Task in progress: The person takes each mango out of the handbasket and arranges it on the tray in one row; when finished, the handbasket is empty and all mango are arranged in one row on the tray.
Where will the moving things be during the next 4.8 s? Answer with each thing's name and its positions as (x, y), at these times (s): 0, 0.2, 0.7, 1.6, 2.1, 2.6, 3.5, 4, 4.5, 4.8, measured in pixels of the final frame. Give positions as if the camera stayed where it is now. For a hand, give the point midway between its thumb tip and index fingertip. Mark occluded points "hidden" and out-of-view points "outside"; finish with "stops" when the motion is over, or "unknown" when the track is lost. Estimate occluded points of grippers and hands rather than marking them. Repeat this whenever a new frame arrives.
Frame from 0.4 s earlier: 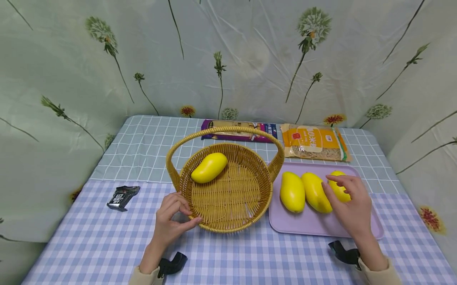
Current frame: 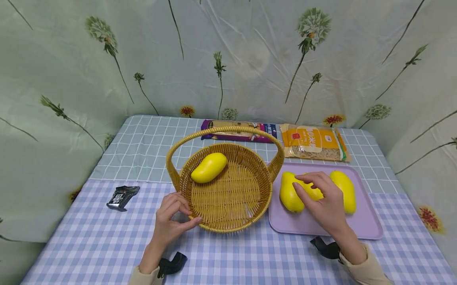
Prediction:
yellow mango: (209, 168) (209, 168) (209, 168) (208, 169) (208, 169) (208, 170) (212, 171) (220, 179) (225, 181) (224, 180)
right hand: (295, 184) (275, 184) (235, 177) (208, 168) (204, 169) (203, 169) (208, 172) (214, 178) (219, 182) (218, 180)

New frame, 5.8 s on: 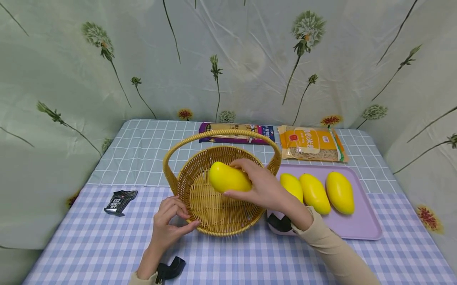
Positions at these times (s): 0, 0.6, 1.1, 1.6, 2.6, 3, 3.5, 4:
yellow mango: (230, 180) (252, 186) (286, 185) (329, 176) (369, 180) (365, 184) (360, 187) hidden
right hand: (225, 180) (250, 187) (288, 181) (334, 171) (374, 171) (371, 175) (364, 178) unknown

